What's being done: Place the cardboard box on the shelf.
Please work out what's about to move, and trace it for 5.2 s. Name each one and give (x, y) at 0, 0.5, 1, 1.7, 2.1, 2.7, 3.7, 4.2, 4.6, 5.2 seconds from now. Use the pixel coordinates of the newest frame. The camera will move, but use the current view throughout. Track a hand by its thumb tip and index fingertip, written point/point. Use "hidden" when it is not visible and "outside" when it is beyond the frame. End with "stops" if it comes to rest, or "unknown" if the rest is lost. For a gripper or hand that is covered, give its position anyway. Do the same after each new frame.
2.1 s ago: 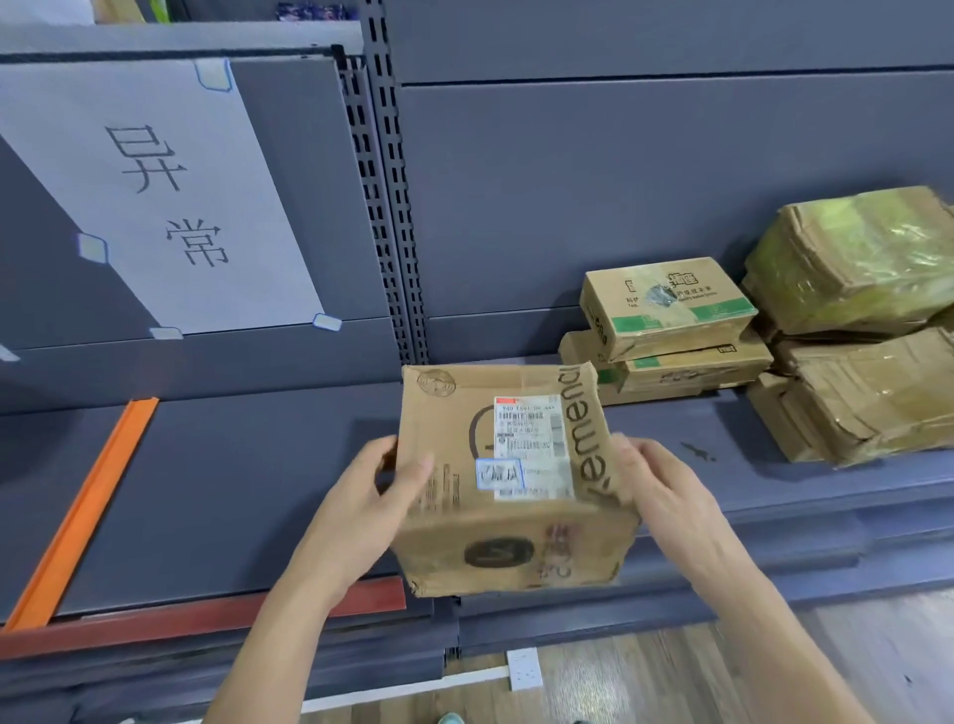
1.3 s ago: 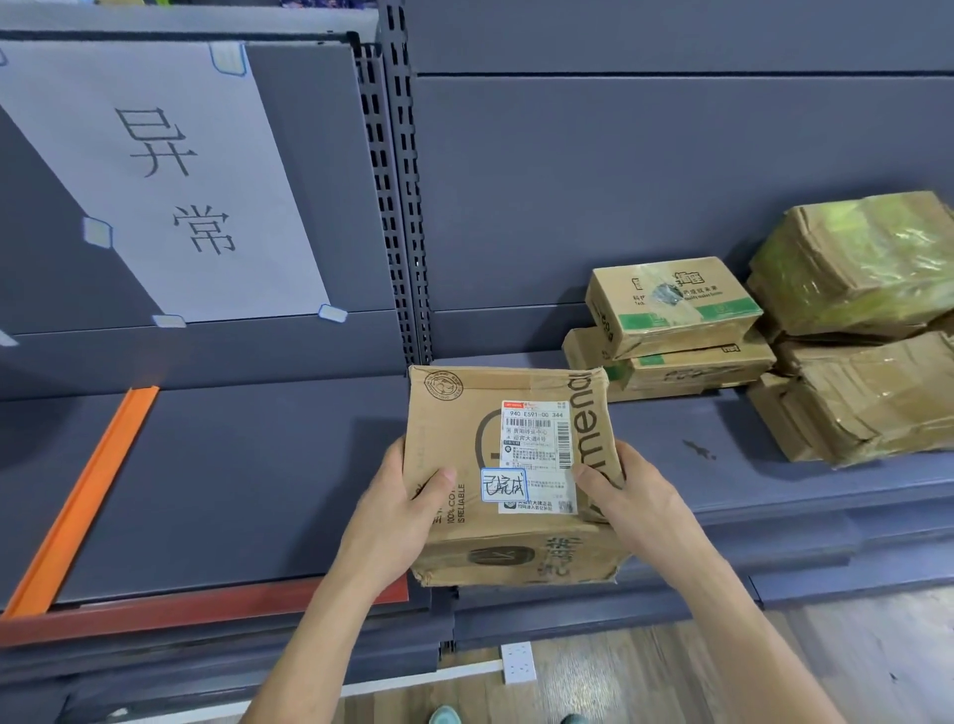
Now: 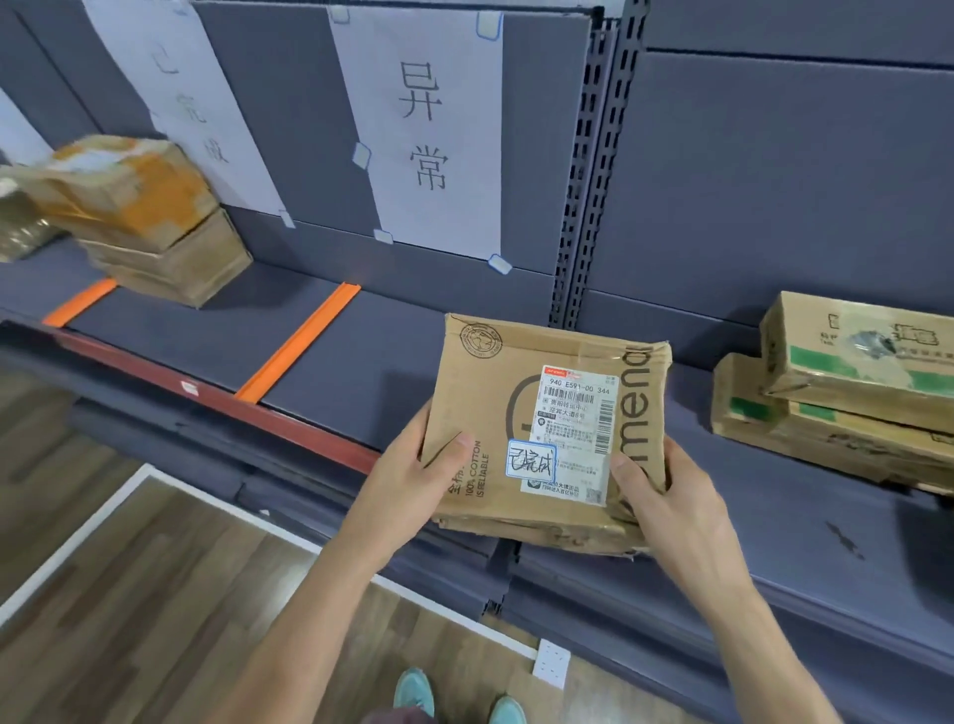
large brown cardboard box with shipping label: (546, 433) (419, 430) (295, 441) (246, 368) (293, 338) (311, 334) (321, 320) (330, 312) (328, 307) (320, 312)
left hand: (469, 430)/(471, 398) (267, 453)/(262, 424) (28, 479)/(39, 462) (26, 342)/(24, 329) (97, 279)/(106, 268) (125, 260)/(139, 252) (124, 242)/(153, 252) (134, 235)/(174, 266) (118, 241)/(164, 266) (142, 313)/(170, 300)
right hand: (621, 453)/(616, 432) (428, 440)/(429, 427) (205, 469)/(229, 424) (169, 336)/(173, 320) (217, 294)/(220, 284) (190, 276)/(209, 272) (245, 265)/(250, 266) (254, 255)/(263, 263) (230, 241)/(270, 246) (208, 328)/(252, 299)

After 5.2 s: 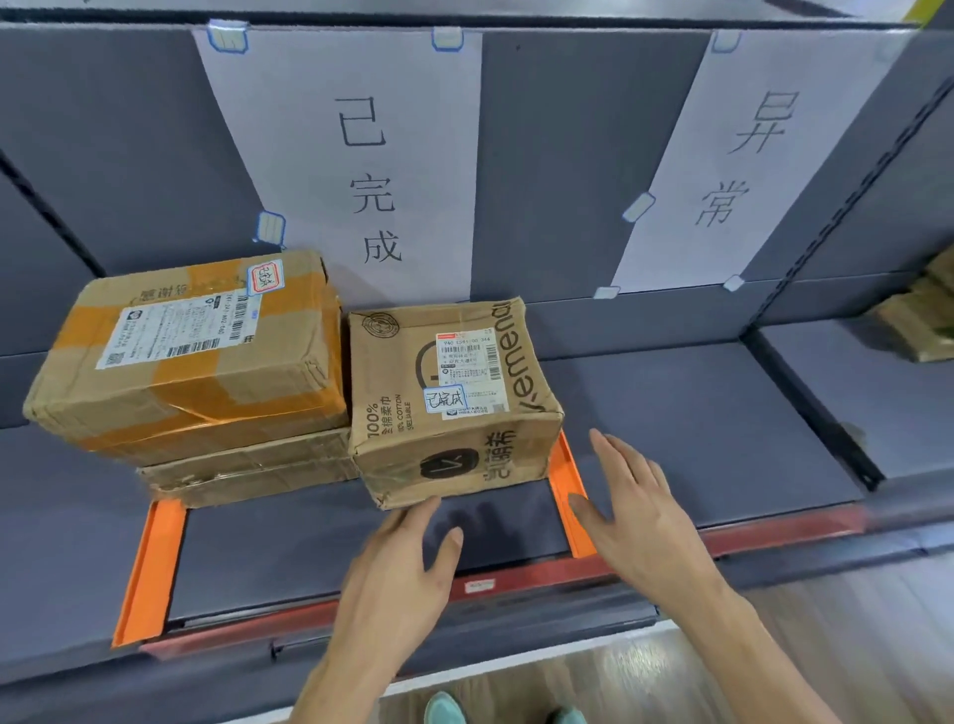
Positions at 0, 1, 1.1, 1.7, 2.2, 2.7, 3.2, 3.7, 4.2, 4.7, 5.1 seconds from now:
left hand: (455, 523)/(440, 484) outside outside outside outside outside outside outside outside outside outside/(947, 310)
right hand: (573, 492)/(597, 427) outside outside outside outside outside outside outside outside outside outside

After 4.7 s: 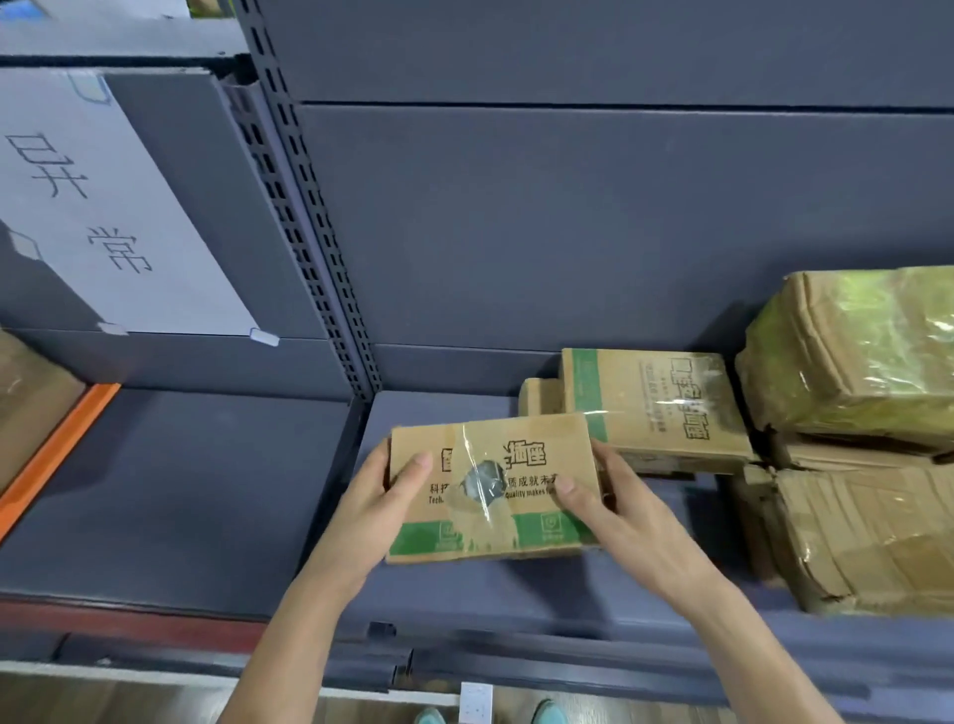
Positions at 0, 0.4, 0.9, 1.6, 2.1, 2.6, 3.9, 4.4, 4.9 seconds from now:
small green-striped cardboard box with red sticker: (492, 487) (470, 506) (457, 511) (470, 527) (465, 527) (465, 543) outside outside outside
left hand: (428, 453)/(432, 431) (403, 444)/(394, 409) (358, 454)/(384, 477) (402, 525)/(394, 488) (392, 531)/(391, 497) (396, 551)/(388, 503) outside outside outside
right hand: (558, 480)/(578, 437) (513, 515)/(542, 467) (528, 480)/(526, 491) (510, 538)/(523, 521) (505, 541)/(513, 518) (509, 569)/(524, 522) outside outside outside

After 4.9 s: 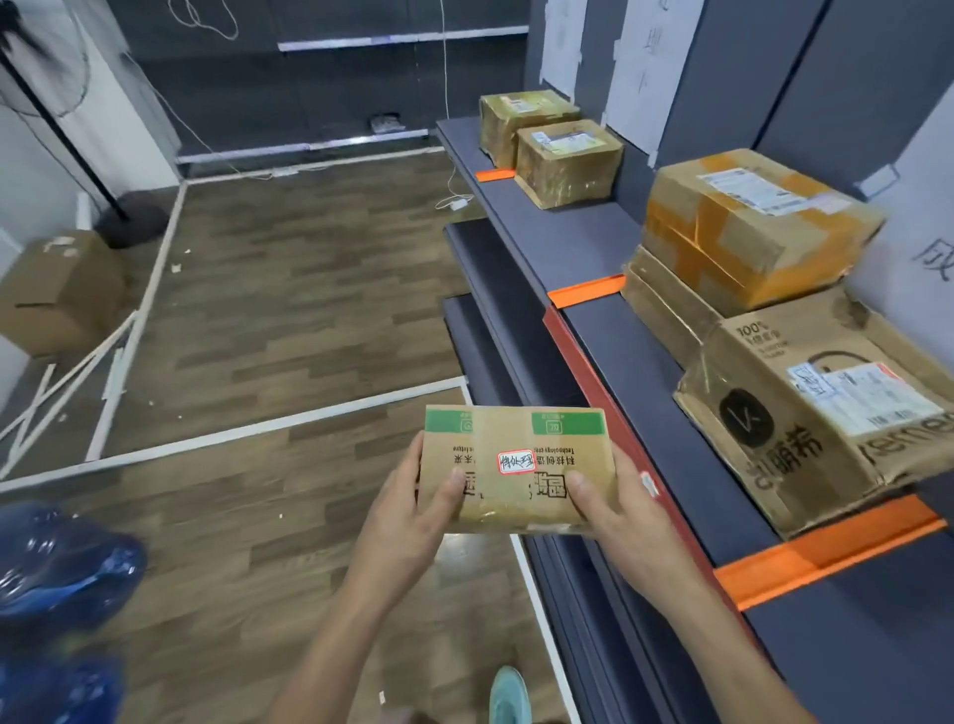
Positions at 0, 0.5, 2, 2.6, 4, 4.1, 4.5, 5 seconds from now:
small green-striped cardboard box with red sticker: (516, 469) (483, 353) (414, 156) (388, 130) (468, 125) (469, 127) (476, 128) (503, 128)
left hand: (463, 469)/(452, 428) (436, 335)/(428, 316) (381, 141)/(381, 125) (353, 103)/(360, 98) (454, 99)/(468, 97) (454, 104)/(471, 97) (453, 112)/(475, 91) (478, 118)/(499, 95)
right hand: (572, 474)/(578, 438) (521, 342)/(528, 319) (431, 140)/(433, 123) (390, 106)/(405, 109) (450, 106)/(477, 98) (449, 107)/(477, 106) (454, 116)/(476, 114) (484, 117)/(507, 107)

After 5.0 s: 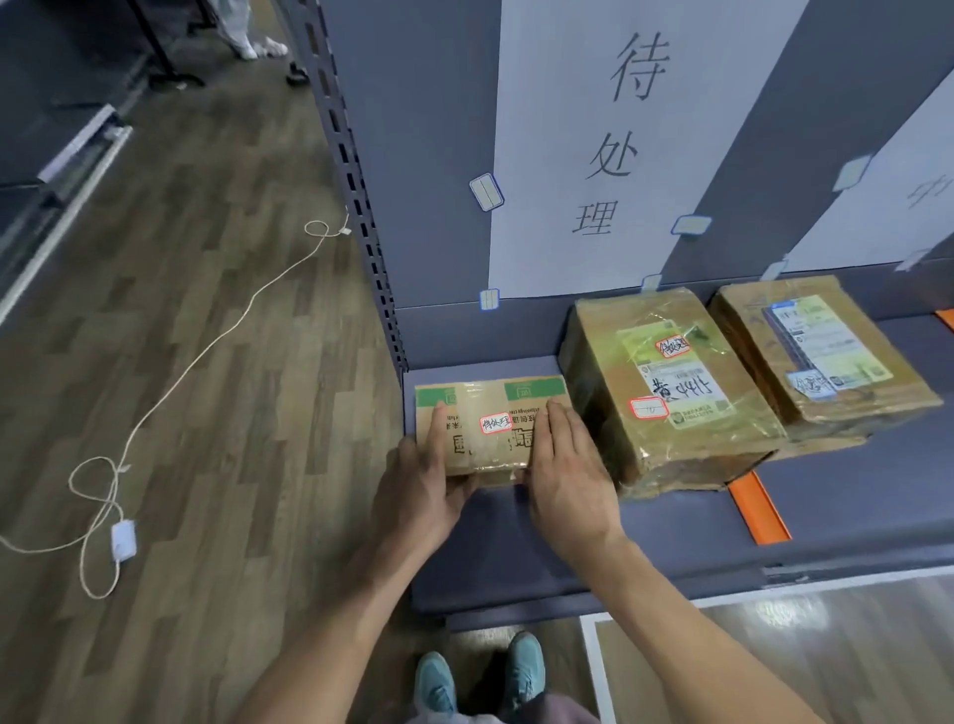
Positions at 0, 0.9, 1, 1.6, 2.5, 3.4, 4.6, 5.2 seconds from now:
small green-striped cardboard box with red sticker: (493, 428) (485, 383) (488, 383) (499, 380) (503, 383) (503, 383) hidden hidden
left hand: (476, 478)/(433, 403) (470, 424)/(428, 358) (471, 425)/(431, 359) (481, 422)/(439, 356) (457, 530)/(428, 459) outside outside outside
right hand: (533, 467)/(549, 405) (519, 411)/(532, 357) (523, 409)/(534, 357) (528, 417)/(541, 365) (554, 556)/(571, 494) outside outside outside

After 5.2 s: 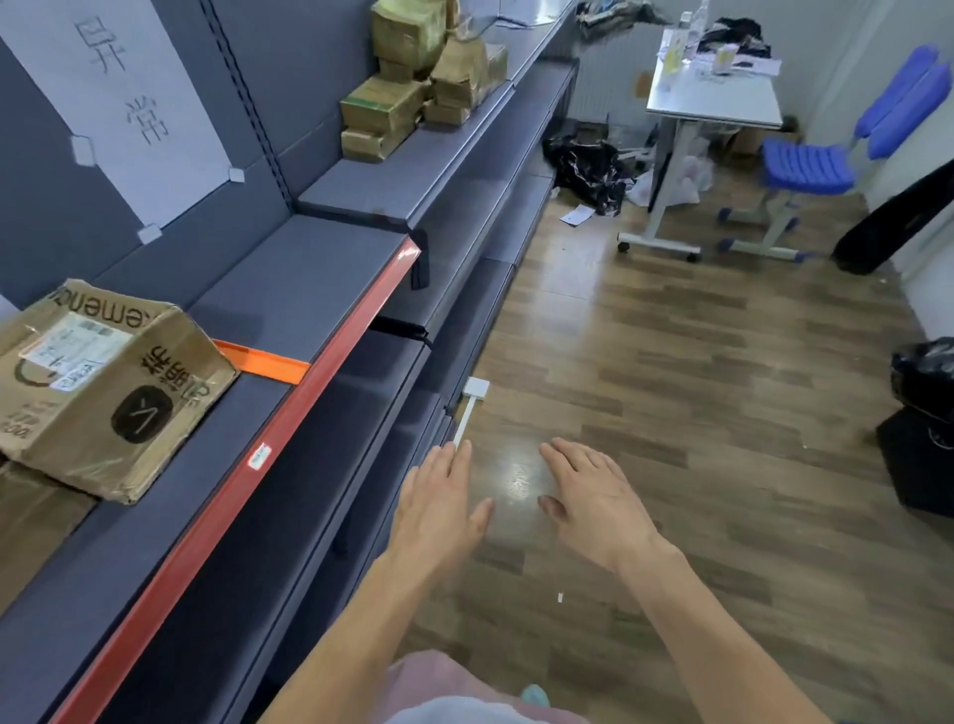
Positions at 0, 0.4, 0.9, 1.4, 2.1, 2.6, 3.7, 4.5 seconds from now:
flat green-striped cardboard box: (382, 103) (382, 103) (382, 103) (382, 103) (382, 103) (382, 103) (382, 101) (410, 147)
left hand: (489, 489)/(461, 429) (502, 360)/(483, 322) (488, 263)/(469, 235) (508, 193)/(483, 175) (487, 145)/(465, 130) (449, 134)/(421, 124) (391, 104)/(363, 104) (402, 136)/(380, 155)
right hand: (540, 490)/(542, 439) (535, 369)/(539, 334) (520, 274)/(522, 247) (542, 198)/(534, 175) (511, 149)/(504, 133) (466, 128)/(452, 116) (403, 91)/(402, 86) (419, 101)/(412, 110)

